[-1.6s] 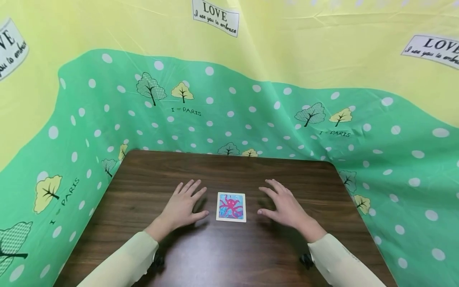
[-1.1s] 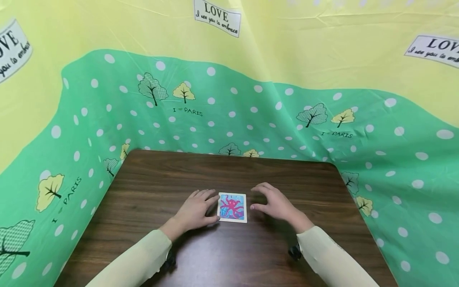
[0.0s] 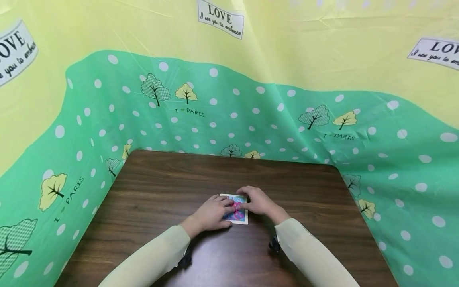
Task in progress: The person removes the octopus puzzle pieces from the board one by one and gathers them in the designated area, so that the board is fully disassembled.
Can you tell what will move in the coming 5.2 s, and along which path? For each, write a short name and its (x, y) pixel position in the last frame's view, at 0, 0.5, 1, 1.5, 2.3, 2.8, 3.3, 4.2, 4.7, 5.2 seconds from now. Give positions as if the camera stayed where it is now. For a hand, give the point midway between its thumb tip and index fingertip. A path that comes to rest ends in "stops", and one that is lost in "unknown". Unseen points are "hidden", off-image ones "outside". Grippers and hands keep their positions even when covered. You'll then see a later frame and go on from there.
blue puzzle corner piece with pink tentacle: (242, 200) (242, 200) (242, 200) (241, 199) (241, 199) (242, 199) (252, 201) (286, 202) (292, 204) (294, 204)
right hand: (244, 201) (244, 201) (243, 201) (244, 201) (246, 201) (248, 199) (260, 199) (295, 200) (302, 203) (303, 202)

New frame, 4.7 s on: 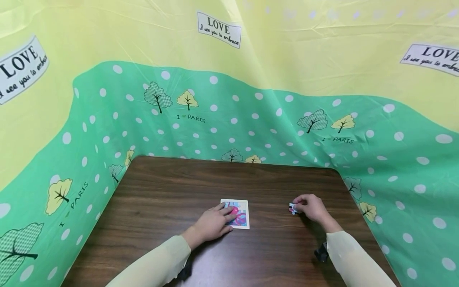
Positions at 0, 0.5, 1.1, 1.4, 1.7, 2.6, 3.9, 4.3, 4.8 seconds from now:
right hand: (303, 207) (304, 206) (304, 207) (303, 207) (303, 208) (260, 198) (242, 205) stops

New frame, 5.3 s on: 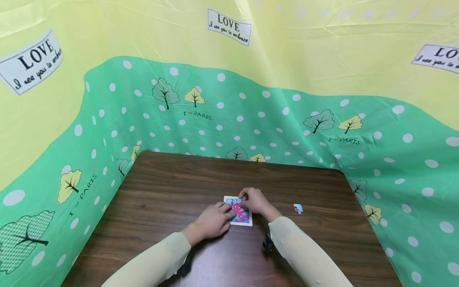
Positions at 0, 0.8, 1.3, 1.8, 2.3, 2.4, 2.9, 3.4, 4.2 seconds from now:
blue and pink puzzle edge piece: (238, 202) (242, 198) (257, 197) (276, 202) (282, 206) stops
right hand: (246, 203) (252, 198) (269, 197) (287, 202) (293, 206) stops

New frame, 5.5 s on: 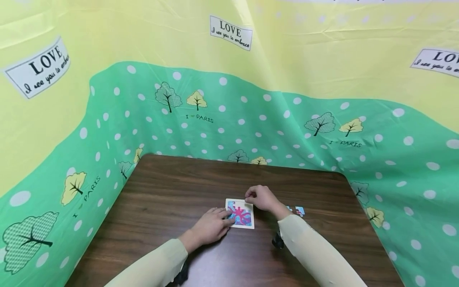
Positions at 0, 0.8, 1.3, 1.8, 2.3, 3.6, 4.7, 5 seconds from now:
blue puzzle corner piece with pink tab: (232, 204) (232, 204) (232, 204) (232, 204) (231, 204) (242, 201) (268, 207) (269, 207)
right hand: (253, 200) (241, 204) (240, 206) (239, 204) (239, 204) (251, 199) (278, 205) (279, 205)

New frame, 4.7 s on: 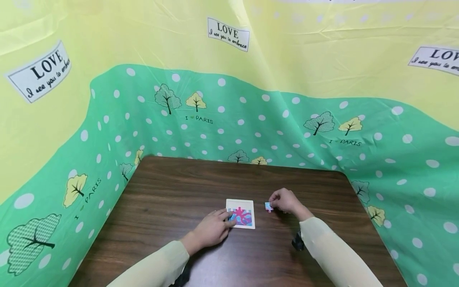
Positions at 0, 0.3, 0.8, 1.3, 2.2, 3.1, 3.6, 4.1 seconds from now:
right hand: (278, 204) (280, 205) (281, 206) (279, 206) (256, 210) stops

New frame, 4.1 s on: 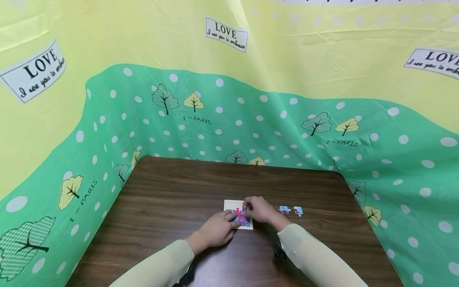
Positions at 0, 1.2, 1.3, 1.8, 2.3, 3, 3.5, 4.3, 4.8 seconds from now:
pink and blue tentacle puzzle piece: (246, 214) (252, 212) (256, 213) (276, 218) (294, 224) (300, 224) stops
right hand: (252, 214) (260, 211) (264, 211) (286, 218) (304, 224) (309, 224) (308, 224) (309, 224) (301, 218)

